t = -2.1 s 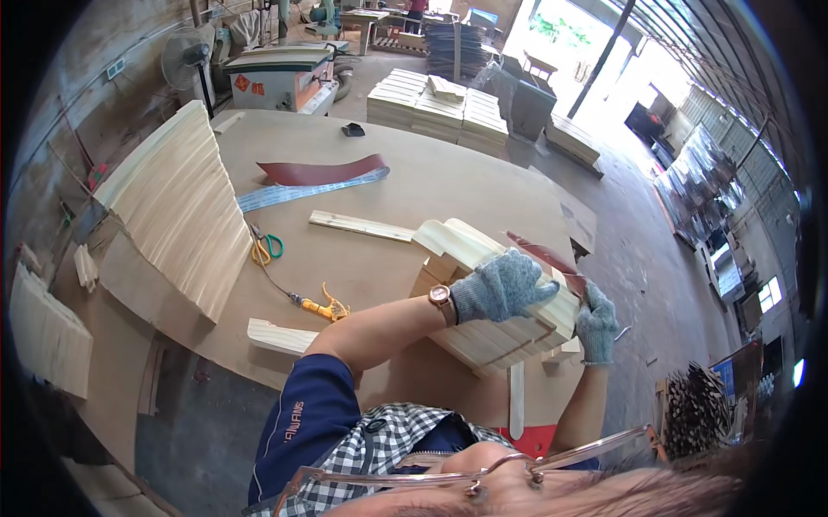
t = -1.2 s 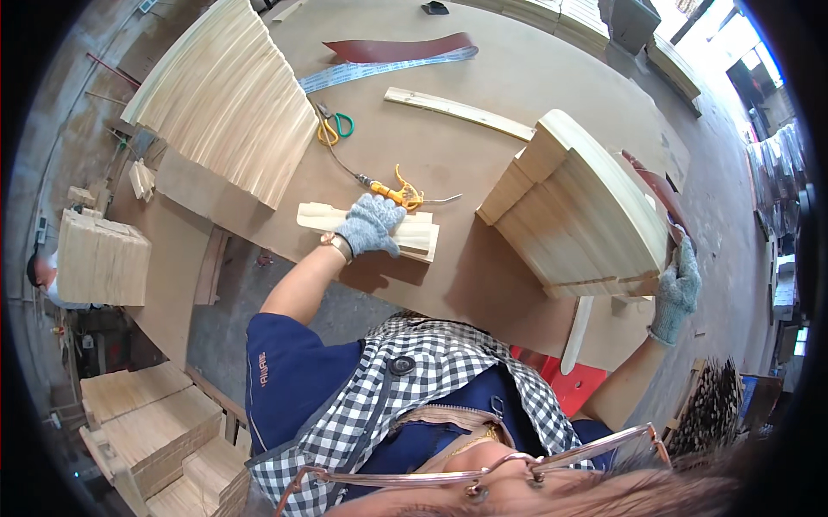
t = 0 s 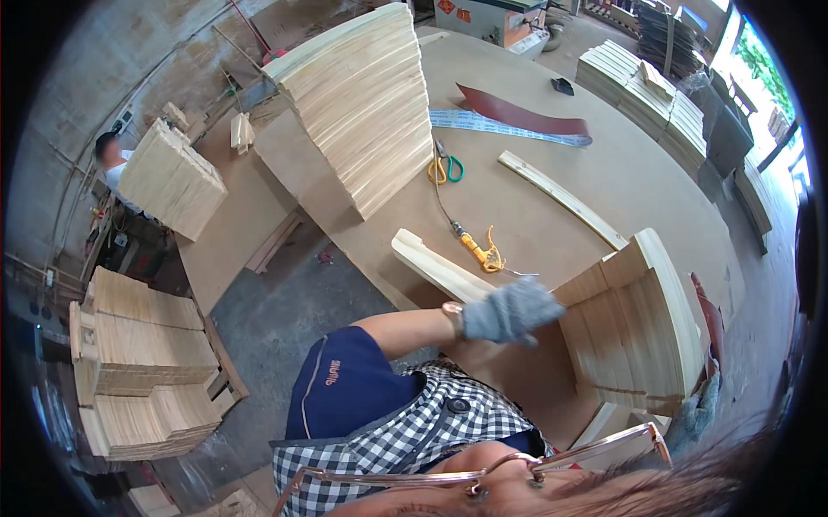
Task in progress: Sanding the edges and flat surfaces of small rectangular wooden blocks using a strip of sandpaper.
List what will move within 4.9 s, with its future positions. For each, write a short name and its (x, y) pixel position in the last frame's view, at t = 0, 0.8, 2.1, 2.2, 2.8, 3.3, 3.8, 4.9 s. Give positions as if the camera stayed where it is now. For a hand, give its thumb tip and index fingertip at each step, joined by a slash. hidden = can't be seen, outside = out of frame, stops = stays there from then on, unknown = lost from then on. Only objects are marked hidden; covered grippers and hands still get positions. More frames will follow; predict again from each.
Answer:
red sandpaper strip with blue backing: (712, 323) (717, 360) (716, 322) (710, 276) (597, 238) (705, 413) (730, 368) (711, 361)
pale notched wooden slat: (675, 304) (662, 302) (668, 312) (669, 312) (675, 316) (683, 323) (684, 328) (679, 309)
left hand: (530, 347)/(555, 310) (659, 358)/(689, 316) (666, 369)/(691, 331) (661, 371)/(687, 332) (665, 367)/(691, 337) (679, 348)/(684, 333) (656, 376)/(696, 336) (666, 369)/(680, 332)
right hand: (702, 389)/(713, 366) (656, 410)/(680, 388) (723, 340)/(725, 322) (712, 301)/(710, 277) (596, 302)/(600, 265) (698, 425)/(713, 405) (680, 412)/(702, 392) (674, 406)/(695, 373)

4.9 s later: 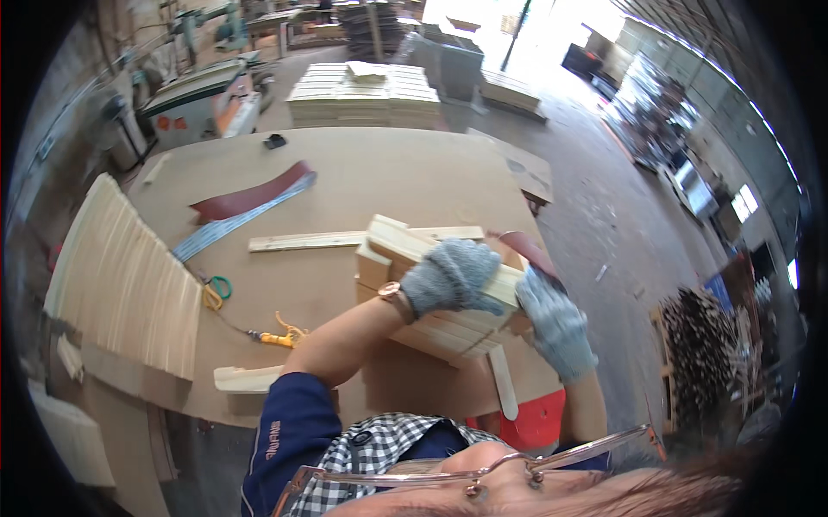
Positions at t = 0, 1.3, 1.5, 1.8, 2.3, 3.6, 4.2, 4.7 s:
red sandpaper strip with blue backing: (533, 256) (532, 168) (560, 250) (518, 245) (552, 224) (517, 256) (380, 235) (356, 242)
pale notched wooden slat: (446, 261) (448, 263) (360, 271) (262, 359) (257, 380) stops
pale notched wooden slat: hidden hidden hidden (451, 257) (451, 257) (440, 270) (451, 270) (458, 274)
left hand: (497, 298)/(482, 263) (493, 297)/(494, 249) (432, 293)/(430, 238) (291, 382)/(281, 341) (358, 355)/(362, 310) (497, 304)/(480, 270) (496, 304)/(501, 274) (491, 297)/(500, 265)
right hand: (536, 313)/(524, 279) (558, 226)/(543, 187) (565, 271)/(559, 251) (547, 294)/(540, 271) (543, 282)/(545, 255) (517, 312)/(521, 283) (397, 240)/(388, 236) (412, 277)/(394, 246)

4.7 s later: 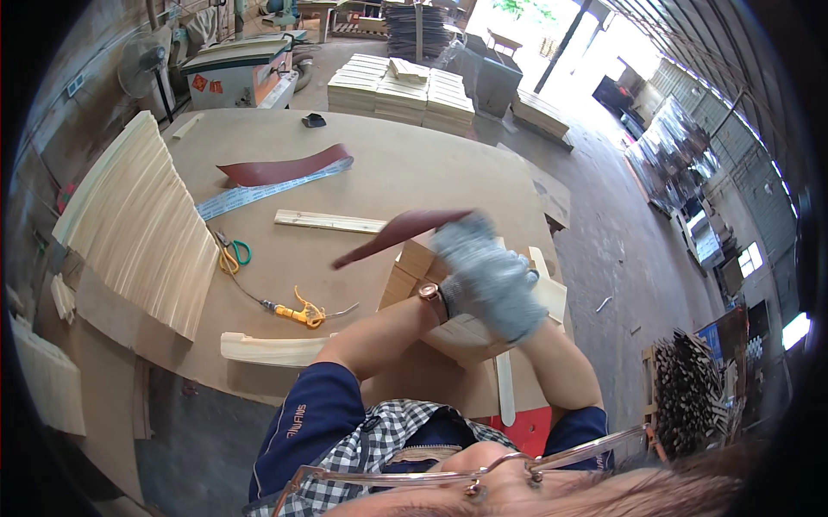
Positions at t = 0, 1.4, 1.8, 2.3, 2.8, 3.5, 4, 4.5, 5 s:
red sandpaper strip with blue backing: (408, 226) (576, 293) (537, 261) (546, 260) (402, 206) (516, 210) (538, 259) (562, 268) (564, 270)
pale notched wooden slat: (492, 274) (489, 274) (499, 273) (482, 264) (495, 269) (485, 270) (333, 290) (293, 347) (286, 347)
left hand: (515, 301)/(528, 273) (502, 323)/(510, 270) (510, 316)/(513, 268) (515, 313)/(517, 270) (536, 302)/(535, 276) (518, 311)/(514, 278) (348, 319)/(340, 260) (302, 374)/(296, 336) (380, 346)/(387, 307)
right hand: (454, 268)/(443, 236) (537, 358)/(542, 327) (553, 302)/(543, 276) (548, 311)/(541, 285) (424, 226)/(421, 226) (563, 276)/(552, 237) (561, 302)/(557, 277) (561, 303)/(570, 278) (550, 309)/(557, 284)

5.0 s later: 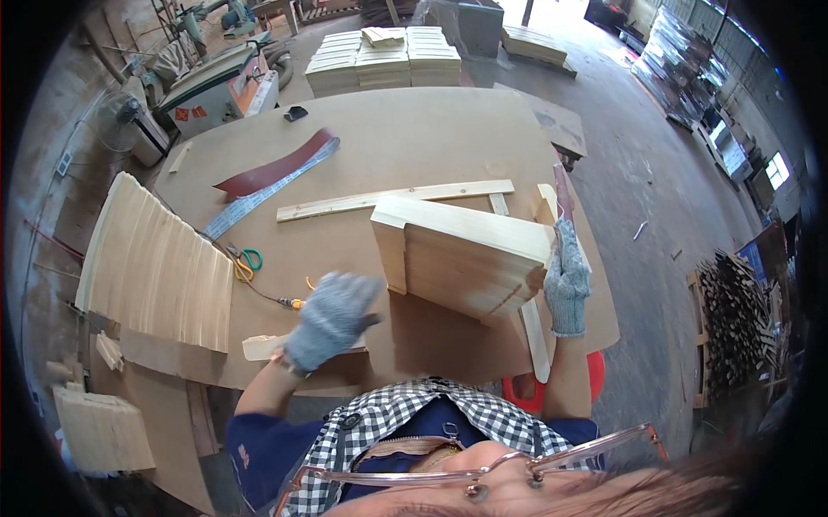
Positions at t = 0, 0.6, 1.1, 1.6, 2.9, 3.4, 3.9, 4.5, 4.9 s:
red sandpaper strip with blue backing: (564, 204) (560, 241) (541, 217) (555, 195) (411, 178) (337, 256) (377, 156) (632, 220) (573, 211)
pale notched wooden slat: (466, 224) (466, 230) (461, 234) (460, 231) (446, 229) (465, 226) (466, 230) (472, 223) (473, 230)
left hand: (380, 324)/(377, 283) (502, 260)/(491, 212) (499, 273)/(488, 222) (502, 271)/(490, 220) (526, 247)/(509, 213) (516, 244)/(511, 229) (524, 249)/(517, 225) (502, 243)/(498, 227) (505, 252)/(511, 207)
right hand: (557, 251)/(560, 222) (544, 274)/(552, 274) (539, 224)/(545, 226) (543, 226)/(548, 226) (412, 183)/(415, 178) (371, 279)/(360, 275) (383, 223)/(376, 216) (628, 210)/(627, 214) (571, 226)/(577, 224)

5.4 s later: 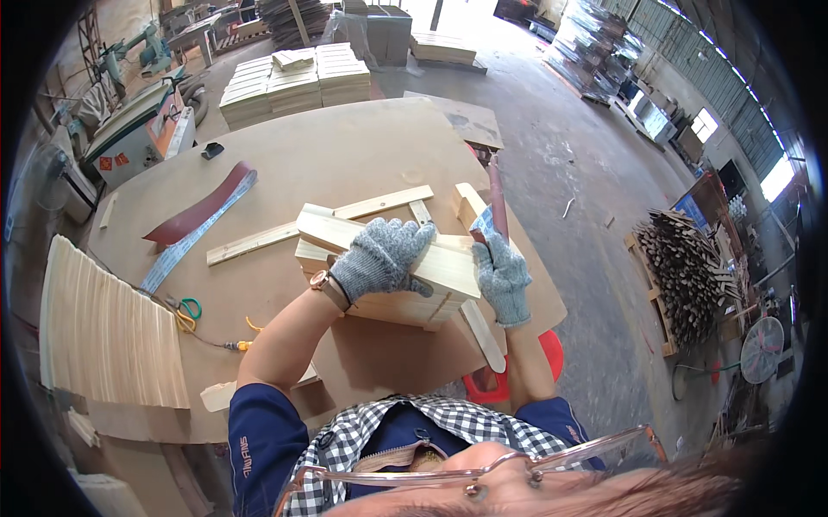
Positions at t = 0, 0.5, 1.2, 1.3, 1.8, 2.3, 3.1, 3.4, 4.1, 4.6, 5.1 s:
red sandpaper strip with blue backing: (495, 207) (493, 237) (478, 203) (464, 203) (330, 183) (310, 194) (482, 207) (484, 208) (459, 213) (471, 217) (476, 218)
pale notched wooden slat: (388, 253) (391, 246) (392, 243) (377, 242) (370, 237) (370, 245) (256, 383) (237, 393) stops
left hand: (426, 293)/(429, 229) (428, 288)/(429, 227) (429, 287)/(431, 226) (429, 288)/(427, 229) (436, 278)/(423, 244) (427, 281)/(422, 240) (294, 404)/(260, 363) (374, 290)/(367, 243) (432, 251)/(419, 242) (426, 247)/(420, 239) (455, 273)/(423, 242)
right hand: (475, 247)/(478, 233) (503, 267)/(504, 256) (469, 228)/(470, 218) (452, 264)/(456, 254) (332, 191)/(330, 182) (345, 185)/(343, 176) (471, 240)/(474, 223) (471, 238)/(471, 223) (456, 232)/(461, 223) (443, 271)/(438, 256) (476, 221)/(480, 216)

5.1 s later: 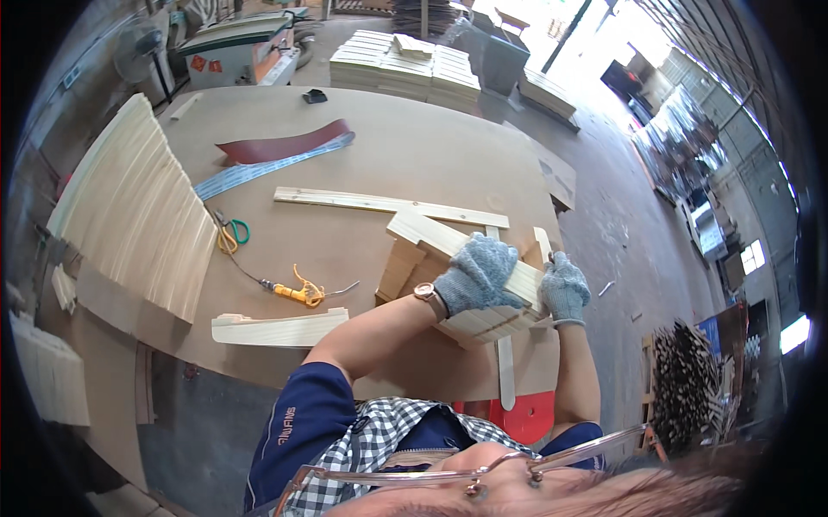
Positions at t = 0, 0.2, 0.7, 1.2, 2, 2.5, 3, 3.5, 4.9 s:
red sandpaper strip with blue backing: (549, 262) (551, 255) (383, 189) (436, 180) (575, 249) (575, 266) (564, 265) (583, 285) (409, 180)
pale notched wooden slat: (468, 256) (469, 251) (480, 251) (460, 247) (447, 250) (274, 335) (260, 343) stops
left hand: (519, 302)/(502, 264) (521, 299)/(506, 263) (512, 293)/(515, 275) (501, 266)/(503, 251) (474, 271)/(488, 248) (285, 331)/(291, 313) (501, 296)/(513, 249) (495, 296)/(502, 254) (513, 284)/(512, 259)
right hand: (549, 265)/(552, 262) (549, 257)/(552, 249) (394, 201)/(393, 200) (458, 234)/(448, 219) (539, 263)/(544, 271) (535, 271)/(538, 269) (558, 276)/(559, 279) (536, 264)/(540, 265) (392, 209)/(399, 211)

